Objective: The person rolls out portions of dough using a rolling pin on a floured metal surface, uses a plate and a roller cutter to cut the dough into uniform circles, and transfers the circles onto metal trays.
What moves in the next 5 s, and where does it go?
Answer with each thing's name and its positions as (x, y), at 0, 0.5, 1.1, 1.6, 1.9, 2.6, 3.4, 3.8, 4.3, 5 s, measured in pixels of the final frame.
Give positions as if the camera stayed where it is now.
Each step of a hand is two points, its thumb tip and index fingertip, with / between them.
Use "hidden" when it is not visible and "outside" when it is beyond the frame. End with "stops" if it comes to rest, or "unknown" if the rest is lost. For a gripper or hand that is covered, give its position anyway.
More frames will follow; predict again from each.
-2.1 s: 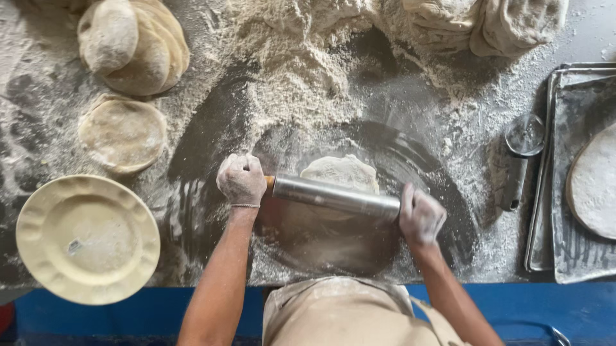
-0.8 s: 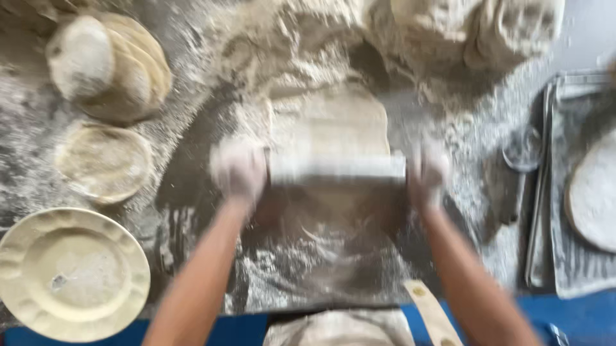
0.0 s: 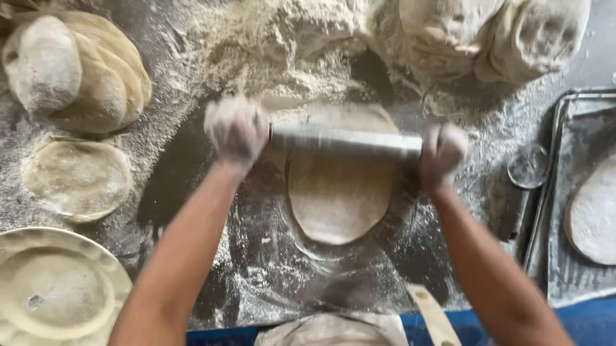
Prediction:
steel rolling pin with wooden handles: (346, 141) (328, 262) (482, 226) (503, 228) (503, 228) (514, 226) (357, 240) (392, 144) (308, 147) (371, 126)
dough portion: (342, 175) (344, 182) (356, 194) (372, 223) (317, 206) (317, 206) (344, 206) (341, 178) (339, 178) (324, 170)
left hand: (252, 101)/(251, 120) (253, 217)/(251, 225) (384, 146)/(385, 136) (315, 264)/(328, 260) (237, 233)/(226, 218) (387, 219)/(384, 180) (296, 168)/(289, 179) (348, 63)/(340, 77) (209, 161)/(213, 176) (295, 84)/(290, 91)
right hand: (433, 126)/(432, 148) (403, 243)/(403, 252) (495, 286)/(488, 288) (389, 260)/(386, 252) (388, 125)/(395, 109) (491, 255)/(523, 253) (427, 252)/(419, 264) (460, 183)/(451, 194) (391, 80)/(397, 97) (457, 145)/(452, 163)

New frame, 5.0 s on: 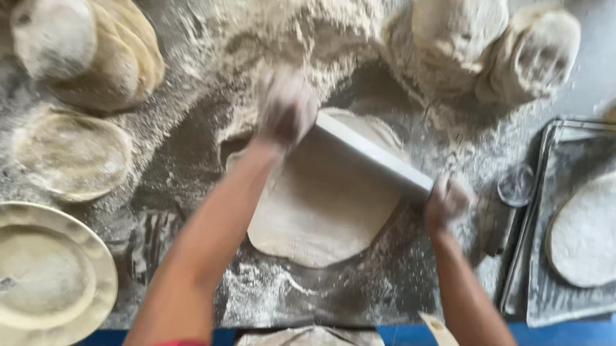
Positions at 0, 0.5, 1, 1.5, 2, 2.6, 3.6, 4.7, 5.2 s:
steel rolling pin with wooden handles: (372, 154) (334, 128) (313, 154) (328, 252) (340, 246) (299, 282) (501, 238) stops
cream plate: (34, 277) (34, 277) (34, 277) (34, 277) (34, 277) (34, 277) (34, 277) (34, 277) (1, 273)
dough portion: (322, 190) (333, 194) (332, 190) (317, 199) (333, 189) (323, 183) (316, 182) (355, 177) (355, 177)
left hand: (310, 106)/(304, 112) (242, 111)/(243, 123) (218, 153)/(219, 164) (279, 194)/(273, 201) (277, 183)/(273, 190) (218, 239)/(217, 248) (292, 118)/(284, 101) (204, 184)/(206, 166) (56, 319)/(48, 300)
right hand: (445, 183)/(439, 199) (424, 105)/(423, 125) (395, 116)/(395, 130) (399, 271)/(392, 286) (415, 230)/(413, 247) (373, 258)/(374, 273) (373, 142)/(388, 127) (275, 301)/(273, 279) (277, 291)/(265, 276)

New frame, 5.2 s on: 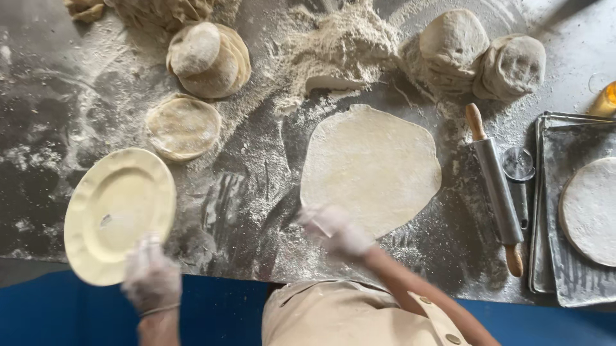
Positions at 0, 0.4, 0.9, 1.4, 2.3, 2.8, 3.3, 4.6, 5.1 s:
cream plate: (120, 216) (285, 167) (374, 173) (377, 169) stops
roller cutter: (520, 180) (520, 171) (563, 190) (362, 255) (431, 136) (326, 166) (452, 167) (428, 202) (433, 200)
left hand: (152, 256)/(149, 238) (217, 212)/(212, 200) (318, 188)/(314, 190) (386, 172)/(393, 155) (389, 193)/(390, 169) (405, 182)/(402, 175) (336, 207)/(344, 214) (254, 133)/(255, 135) (318, 147)/(310, 151)
right hand: (322, 233)/(311, 222) (519, 186)/(540, 183) (535, 206)/(562, 200) (348, 231)/(338, 237) (442, 144)/(439, 139) (348, 196)/(344, 189) (461, 181)/(467, 155) (412, 214)/(418, 207) (424, 205)/(437, 197)

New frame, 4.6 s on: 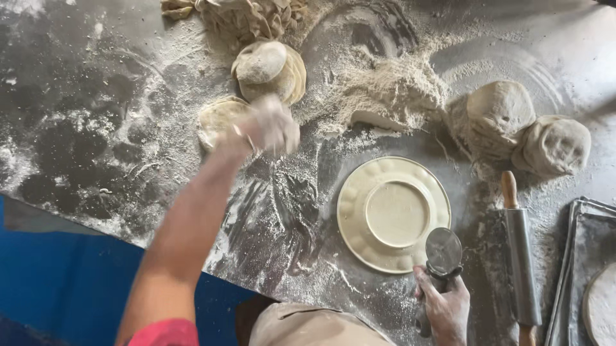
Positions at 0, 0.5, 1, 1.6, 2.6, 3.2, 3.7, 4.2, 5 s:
cream plate: (394, 214) (394, 214) (411, 226) (231, 222) (224, 211) stops
roller cutter: (441, 266) (443, 262) (456, 268) (459, 319) (496, 285) (498, 280) (499, 275) stops
dough portion: (451, 235) (451, 235) (451, 235) (451, 235) (416, 217) (473, 266) (607, 314) outside outside
left hand: (282, 142)/(282, 145) (341, 174)/(331, 175) (389, 190)/(383, 195) (302, 229)/(295, 225) (407, 249)/(432, 243) (505, 272)/(505, 254) (580, 287)/(568, 283) (603, 310)/outside (499, 175)/(491, 158)
right hand: (418, 270)/(425, 263) (430, 261)/(445, 257) (439, 264)/(445, 263) (454, 315)/(441, 321) (487, 283)/(480, 293) (535, 315)/(524, 295) outside outside (607, 301)/outside

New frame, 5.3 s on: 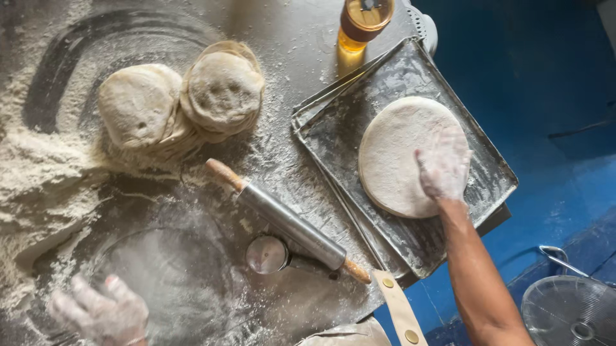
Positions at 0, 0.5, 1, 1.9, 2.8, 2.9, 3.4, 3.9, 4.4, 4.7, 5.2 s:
steel rolling pin with wooden handles: (292, 225) (292, 225) (292, 225) (292, 225) (292, 225) (292, 225) (306, 226) (212, 340) (175, 264) (182, 283) (181, 260)
roller cutter: (284, 259) (284, 259) (290, 279) (259, 259) (294, 257) (304, 223) (287, 226) stops
dough portion: hidden hidden outside (120, 257) (104, 287) (137, 290) (166, 271) (200, 313) (183, 311) (183, 322) (177, 278)
left hand: (112, 274)/(88, 275) (84, 319)/(49, 326) outside (88, 257)/(82, 250) (101, 322)/(104, 319) (148, 344)/(151, 311) (208, 287)/(191, 259) outside (100, 319)/(102, 317) (87, 330)/(98, 325) (73, 307)/(82, 312)
right hand: (415, 148)/(445, 127) (448, 156)/(470, 148) (310, 255)/(324, 235) (104, 242)/(99, 226) (317, 253)/(319, 241) (322, 223)/(327, 210) (327, 252)/(349, 240) (256, 331)/(266, 307) (234, 207)/(247, 219) (234, 208)/(245, 219) (222, 190)/(237, 202)

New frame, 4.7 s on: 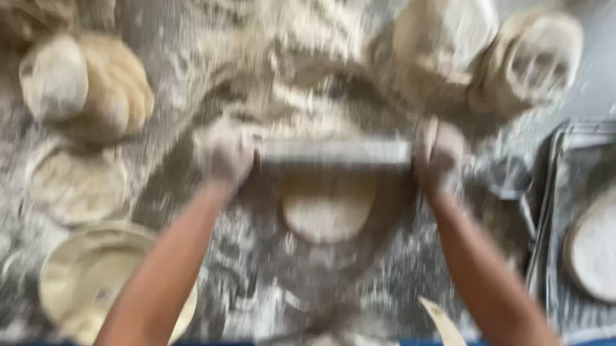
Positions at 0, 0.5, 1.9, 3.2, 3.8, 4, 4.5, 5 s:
steel rolling pin with wooden handles: (335, 154) (338, 133) (344, 257) (448, 166) (450, 161) (446, 152) (367, 188) (366, 179)
dough portion: (327, 187) (337, 147) (316, 203) (316, 203) (316, 203) (316, 203) (316, 203) (328, 196)
left hand: (242, 136)/(248, 138) (238, 107)/(239, 117) (285, 170)/(284, 170) (226, 85)/(209, 64) (278, 230)/(271, 224) (331, 167)/(309, 133) (256, 181)/(236, 158) (300, 105)/(297, 119)
right hand: (432, 120)/(427, 137) (433, 94)/(427, 115) (410, 274)/(408, 290) (382, 241)/(385, 237) (436, 234)/(469, 221) (436, 231)/(452, 222) (429, 234)/(422, 232) (446, 202)/(439, 217)

